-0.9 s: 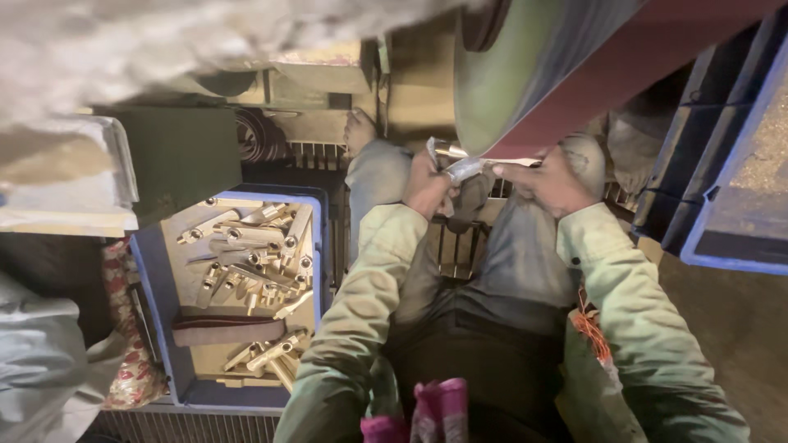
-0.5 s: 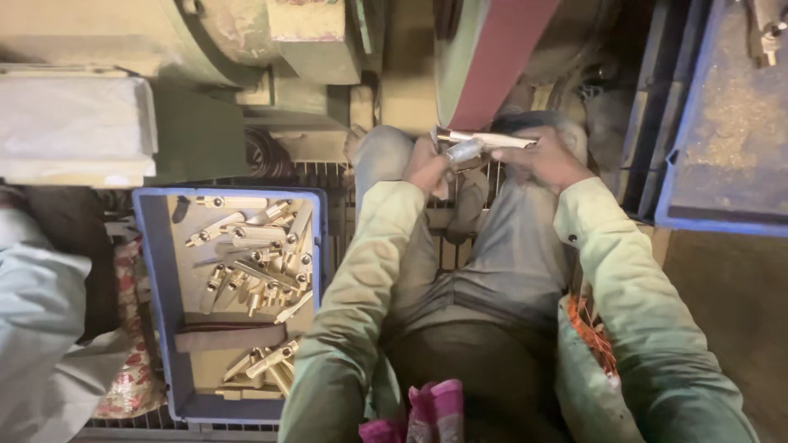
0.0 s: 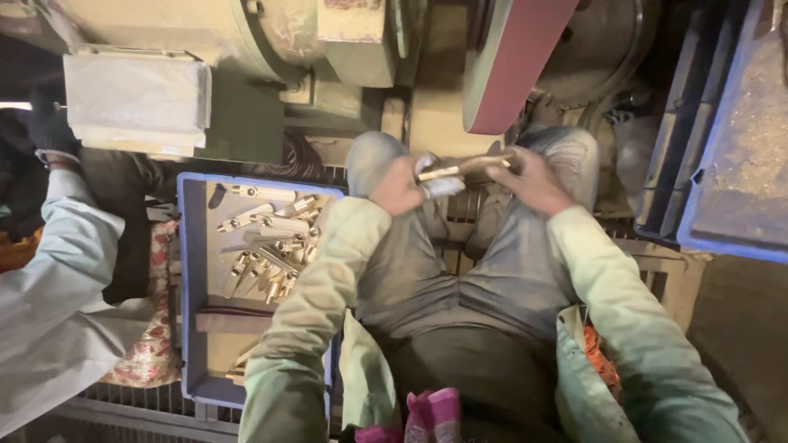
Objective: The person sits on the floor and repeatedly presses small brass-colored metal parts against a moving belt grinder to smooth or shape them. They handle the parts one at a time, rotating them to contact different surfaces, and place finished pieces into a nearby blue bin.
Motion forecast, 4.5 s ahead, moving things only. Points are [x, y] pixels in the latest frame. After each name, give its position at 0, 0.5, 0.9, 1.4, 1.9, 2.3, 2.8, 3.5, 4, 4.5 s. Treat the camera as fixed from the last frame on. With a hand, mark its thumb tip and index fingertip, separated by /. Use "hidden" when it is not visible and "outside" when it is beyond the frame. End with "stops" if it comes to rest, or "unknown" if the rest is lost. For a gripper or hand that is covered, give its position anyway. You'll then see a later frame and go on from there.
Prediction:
brass lever handle: [468, 166] [453, 143] [462, 144] [454, 140] [466, 205] [460, 179] [448, 142] [460, 140] [452, 144] outside
left hand: [450, 190]/[439, 175] [428, 160]/[423, 151] [426, 160]/[430, 143] [436, 152]/[430, 136] [440, 228]/[439, 196] [441, 196]/[438, 173] [417, 159]/[415, 138] [427, 153]/[432, 126] [401, 162]/[403, 137] [298, 232]/[305, 230]
right hand: [489, 172]/[491, 164] [464, 143]/[458, 142] [471, 140]/[466, 139] [463, 139]/[461, 136] [487, 210]/[502, 175] [495, 159]/[488, 177] [462, 142]/[457, 136] [475, 141]/[470, 137] [470, 151]/[473, 147] [776, 55]/outside

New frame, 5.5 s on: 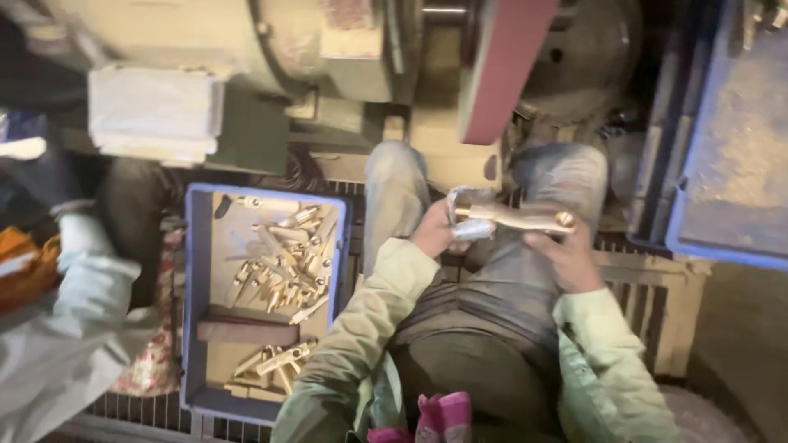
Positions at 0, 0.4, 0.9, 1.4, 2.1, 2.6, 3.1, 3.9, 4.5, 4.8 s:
brass lever handle: [512, 218] [488, 170] [488, 156] [490, 154] [484, 156] [484, 154] [498, 166] [491, 151] [504, 145] [494, 202]
left hand: [480, 230]/[484, 207] [469, 184]/[470, 174] [466, 165]/[470, 162] [462, 166]/[470, 165] [461, 166]/[466, 165] [460, 164]/[468, 160] [459, 176]/[465, 164] [464, 164]/[470, 160] [468, 167]/[475, 154] [460, 210]/[462, 184]
right hand: [527, 235]/[536, 206] [512, 179]/[514, 170] [506, 161]/[510, 154] [498, 165]/[500, 153] [509, 160]/[513, 149] [504, 150]/[503, 143] [507, 184]/[507, 175] [500, 149]/[501, 148] [508, 162]/[509, 164] [518, 216]/[520, 194]

